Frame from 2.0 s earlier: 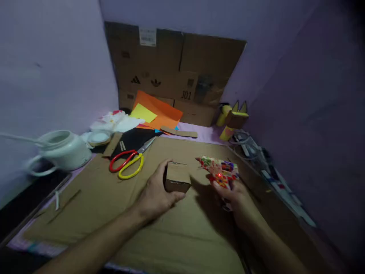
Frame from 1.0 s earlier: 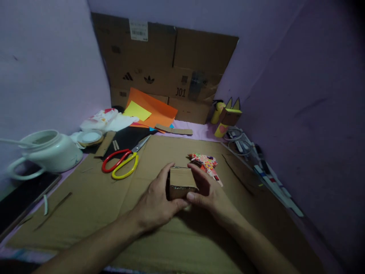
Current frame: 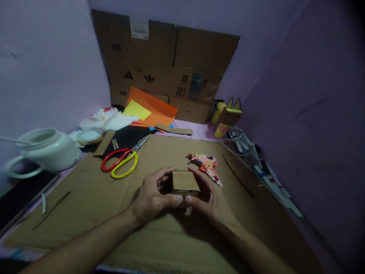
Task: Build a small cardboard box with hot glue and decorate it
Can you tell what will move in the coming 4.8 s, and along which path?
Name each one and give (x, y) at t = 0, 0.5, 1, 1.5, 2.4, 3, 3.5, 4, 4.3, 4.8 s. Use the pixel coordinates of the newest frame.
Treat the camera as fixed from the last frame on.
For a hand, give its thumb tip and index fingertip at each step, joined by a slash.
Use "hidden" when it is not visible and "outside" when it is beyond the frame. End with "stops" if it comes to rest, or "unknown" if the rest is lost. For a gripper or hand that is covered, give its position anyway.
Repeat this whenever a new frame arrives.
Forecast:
left hand: (183, 199)/(179, 170) (181, 200)/(178, 174) (181, 198)/(177, 172) (180, 195)/(176, 168) (178, 194)/(180, 189) (178, 193)/(178, 191) stops
right hand: (186, 197)/(187, 170) (184, 198)/(187, 172) (183, 197)/(183, 175) (184, 195)/(185, 179) (184, 195)/(187, 186) stops

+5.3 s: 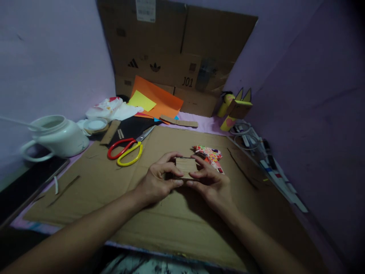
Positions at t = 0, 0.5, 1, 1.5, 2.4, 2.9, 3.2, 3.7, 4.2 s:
small cardboard box: (186, 169) (187, 169) (183, 173) (185, 175) (187, 182) (190, 176) stops
left hand: (183, 182)/(182, 181) (183, 182)/(181, 179) (181, 173)/(180, 165) (183, 170)/(185, 164) (182, 181)/(182, 173) (184, 187)/(184, 177) (186, 188)/(181, 175) (187, 192)/(183, 173) (186, 190)/(185, 175)
right hand: (187, 181)/(190, 177) (187, 182)/(191, 178) (184, 195)/(186, 164) (181, 192)/(189, 163) (183, 199)/(190, 171) (187, 187)/(189, 170) (189, 186)/(191, 171) (189, 191)/(191, 177) (189, 187)/(190, 178)

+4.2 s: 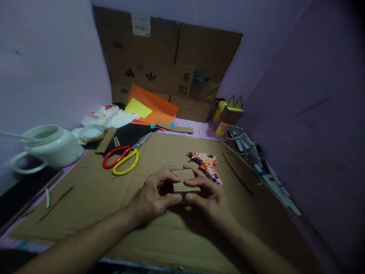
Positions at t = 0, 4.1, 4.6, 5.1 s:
small cardboard box: (186, 183) hidden hidden (175, 149)

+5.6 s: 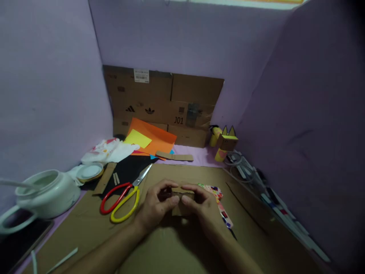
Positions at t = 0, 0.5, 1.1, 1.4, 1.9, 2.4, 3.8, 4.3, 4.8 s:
small cardboard box: (181, 202) (180, 205) (181, 206) (180, 207) (180, 207) (180, 207) (176, 197) (177, 197) (179, 199)
left hand: (179, 198)/(178, 188) (176, 203)/(178, 191) (177, 203)/(181, 194) (177, 203)/(180, 193) (177, 204)/(180, 193) (176, 203)/(180, 192) (171, 195)/(173, 185) (172, 197)/(174, 186) (174, 200)/(176, 189)

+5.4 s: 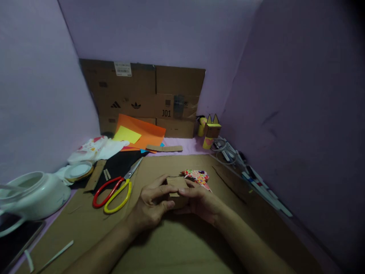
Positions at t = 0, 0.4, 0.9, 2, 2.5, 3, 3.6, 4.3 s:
small cardboard box: (177, 191) (180, 185) (177, 187) (177, 189) (173, 189) (170, 185) (174, 186) (178, 183)
left hand: (173, 202)/(179, 191) (170, 194)/(168, 171) (175, 204)/(171, 172) (174, 208)/(176, 180) (175, 209)/(173, 178) (173, 199)/(166, 175) (171, 193)/(169, 178) (174, 194)/(176, 181)
right hand: (178, 191)/(174, 181) (179, 192)/(181, 176) (174, 206)/(178, 170) (175, 208)/(175, 171) (173, 207)/(174, 174) (176, 200)/(177, 177) (181, 196)/(180, 192) (182, 192)/(179, 188)

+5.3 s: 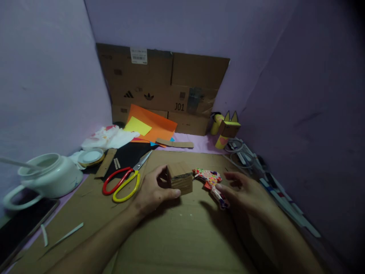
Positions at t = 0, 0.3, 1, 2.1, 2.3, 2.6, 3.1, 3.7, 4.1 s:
floral patterned hot glue gun: (212, 182) (210, 182) (224, 174) (205, 194) stops
left hand: (180, 192)/(177, 169) (181, 191)/(176, 169) (176, 186)/(170, 165) (177, 187)/(169, 163) (177, 188)/(169, 164) stops
right hand: (216, 182)/(222, 177) (211, 196)/(218, 194) (229, 189)/(218, 178) (205, 207)/(200, 208) (205, 206)/(201, 208) (204, 207)/(202, 209) (203, 209)/(205, 211) (205, 207)/(204, 209) (204, 208)/(206, 213)

